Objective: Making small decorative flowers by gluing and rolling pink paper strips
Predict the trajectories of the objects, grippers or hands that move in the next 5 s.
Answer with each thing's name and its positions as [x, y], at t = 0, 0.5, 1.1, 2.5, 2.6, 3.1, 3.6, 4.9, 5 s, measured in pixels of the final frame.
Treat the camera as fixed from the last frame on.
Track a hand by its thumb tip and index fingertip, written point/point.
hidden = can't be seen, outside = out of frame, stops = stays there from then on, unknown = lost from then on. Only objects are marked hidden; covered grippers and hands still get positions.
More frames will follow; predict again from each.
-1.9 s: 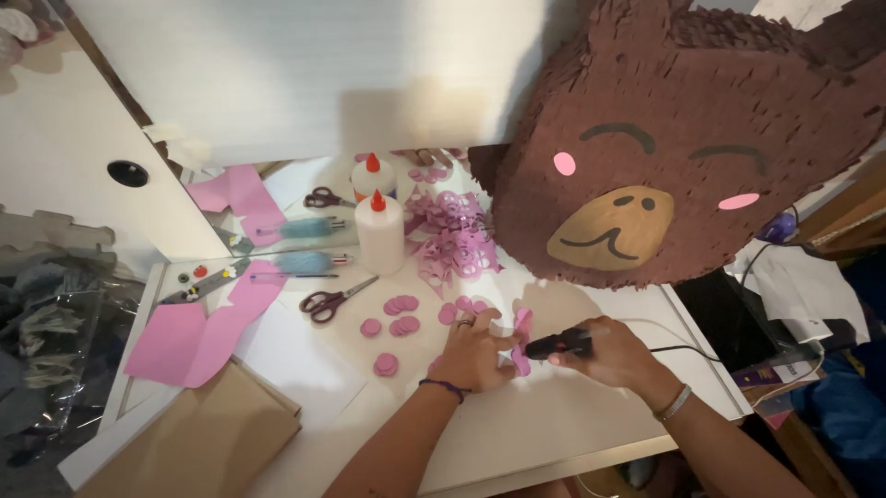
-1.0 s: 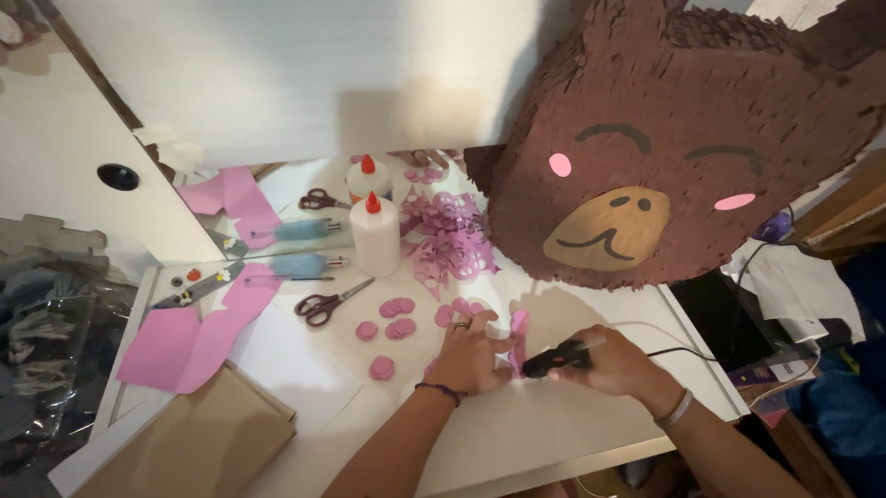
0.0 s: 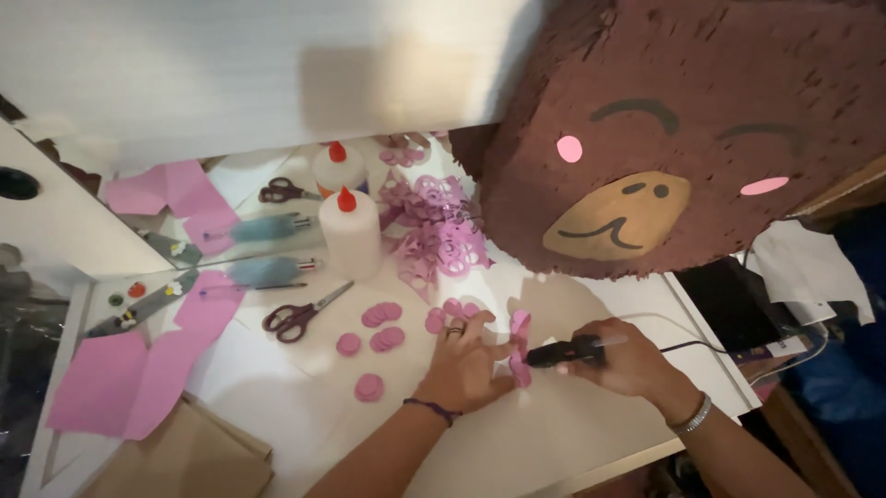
right hand: [557, 369]/[580, 364] [555, 367]/[582, 362] [554, 360]/[582, 354] [575, 347]/[579, 341] [568, 347]/[587, 350] [548, 344]/[587, 356] [550, 337]/[586, 347] [547, 354]/[570, 352] [549, 346]/[587, 356]

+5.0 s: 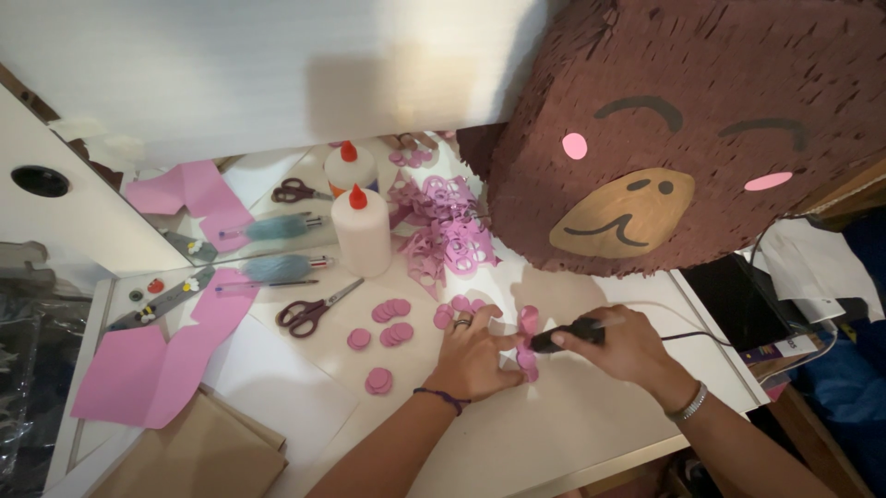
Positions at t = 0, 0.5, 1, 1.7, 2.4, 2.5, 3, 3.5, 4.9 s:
black hot glue gun: [572, 335] [574, 344] [577, 361] [583, 376] [588, 380] [588, 378] [593, 372] [580, 359] [630, 344]
right hand: [555, 337]/[593, 348] [555, 345]/[593, 359] [557, 361]/[585, 365] [560, 370]/[592, 377] [571, 372]/[585, 371] [572, 367]/[585, 365] [581, 356]/[594, 356] [567, 343]/[579, 344] [621, 358]/[626, 306]

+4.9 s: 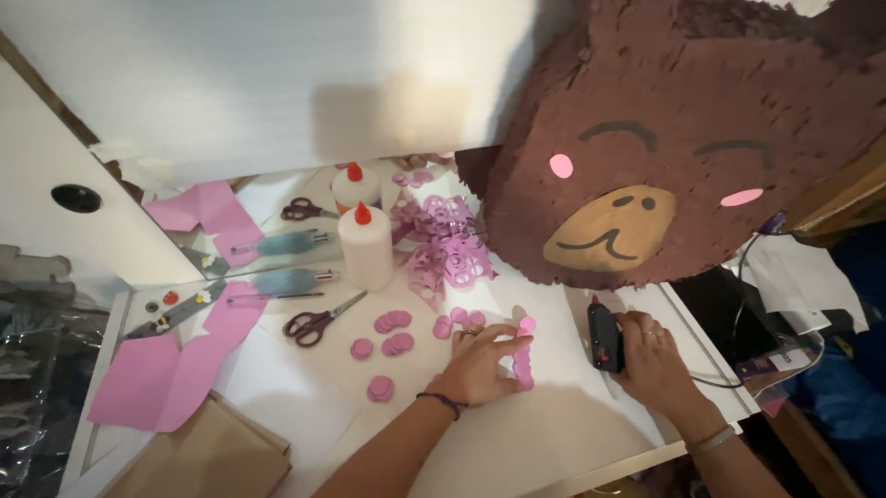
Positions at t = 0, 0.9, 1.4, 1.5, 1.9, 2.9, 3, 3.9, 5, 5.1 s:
black hot glue gun: [604, 338] [642, 343] stops
strip of pink paper circles: [523, 353] [526, 350] [549, 323] [559, 319] [582, 320] [585, 316] [587, 316] [596, 308] [586, 304] [587, 304]
left hand: [525, 386]/[531, 343] [525, 382]/[525, 339] [535, 341]/[542, 317] [541, 339]/[556, 309] [564, 339]/[587, 315] [567, 346]/[592, 315] [565, 345]/[593, 316] [584, 346]/[603, 321] [581, 343]/[591, 314] [577, 345]/[590, 317]
right hand: [613, 368]/[616, 318] [553, 383]/[549, 382] [569, 363]/[569, 362] [585, 357]/[576, 360] [598, 353]/[595, 360] [591, 362]/[594, 365] [596, 365]/[596, 365] [591, 353]/[586, 350] [608, 357]/[615, 381] [604, 361]/[614, 380]

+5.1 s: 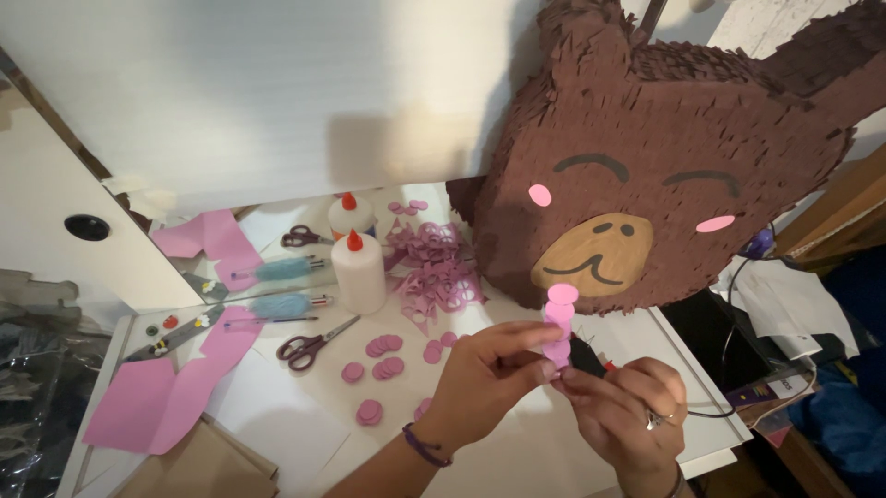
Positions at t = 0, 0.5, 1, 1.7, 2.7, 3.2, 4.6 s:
strip of pink paper circles: [558, 326] [559, 348] [572, 366] [550, 327] [566, 355] stops
left hand: [549, 367]/[562, 339] [547, 361]/[525, 281] [536, 353]/[538, 290] [550, 356]/[560, 336] [547, 365]/[559, 350] [547, 363]/[548, 355] [552, 373]/[552, 366]
right hand: [576, 383]/[585, 401] [570, 368]/[586, 379] [573, 362]/[620, 338] [562, 361]/[608, 362] [560, 369]/[625, 364] [546, 362]/[610, 346] [567, 372]/[629, 343]

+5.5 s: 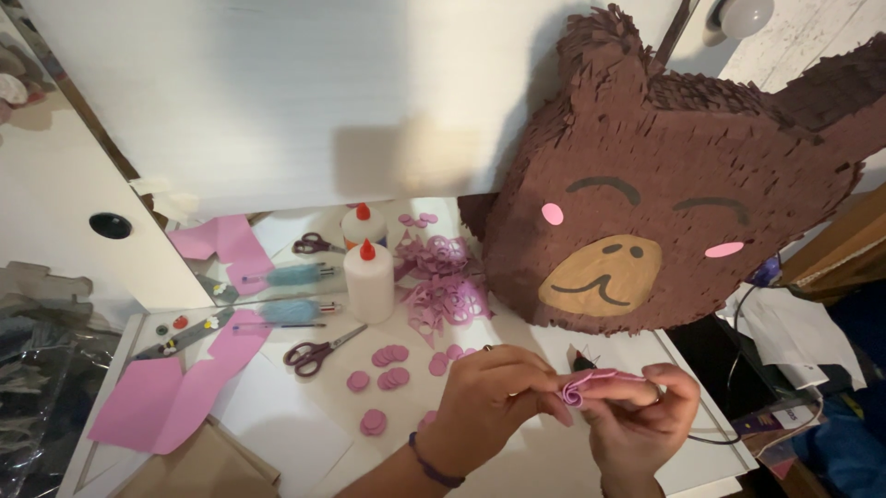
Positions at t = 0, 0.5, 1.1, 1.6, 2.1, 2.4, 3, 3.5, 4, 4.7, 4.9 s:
strip of pink paper circles: [579, 386] [577, 380] [574, 383] [556, 332] [555, 324] [562, 329] [556, 333] [536, 332] [541, 334] [571, 353] [573, 351]
left hand: [574, 406]/[568, 394] [571, 399]/[563, 378] [564, 391]/[563, 378] [530, 337]/[536, 352] [527, 331]/[538, 327] [540, 348]/[543, 336] [541, 354]/[541, 341] [520, 334]/[532, 326] [521, 335]/[533, 327] [537, 352]/[555, 338] [538, 351]/[553, 341]
right hand: [579, 399]/[647, 379] [576, 403]/[648, 379] [573, 399]/[639, 369] [566, 377]/[634, 355] [565, 372]/[595, 373] [557, 357]/[559, 347] [592, 359]/[581, 361] [557, 428]/[561, 428] [609, 486]/[602, 488] [581, 353]/[573, 363] [580, 349]/[569, 359]

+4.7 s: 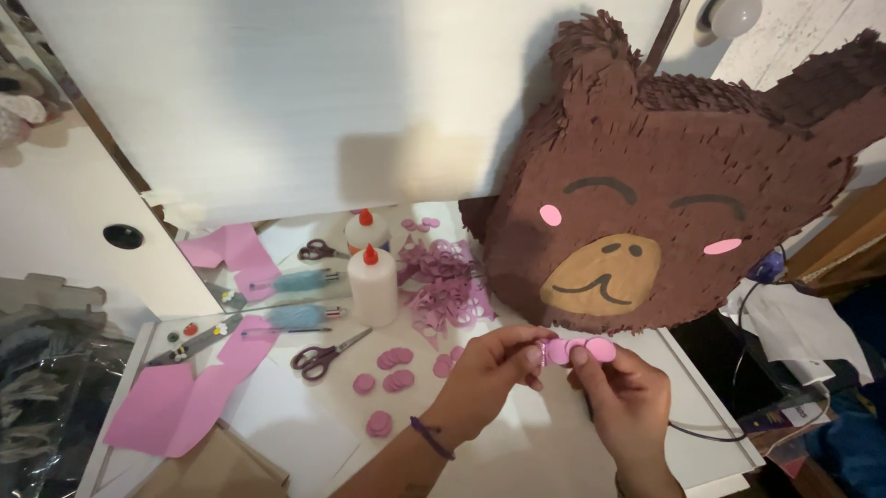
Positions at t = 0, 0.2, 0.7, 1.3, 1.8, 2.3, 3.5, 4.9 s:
black hot glue gun: [592, 401] [592, 401] [592, 401] [602, 391] [626, 397] [642, 405] [633, 393] [642, 393]
right hand: [581, 351]/[574, 361] [579, 347]/[569, 357] [567, 347]/[560, 353] [647, 423]/[610, 378] [644, 428]/[625, 380] [618, 415]/[617, 391] [596, 405]/[633, 404] [605, 405]/[643, 405]

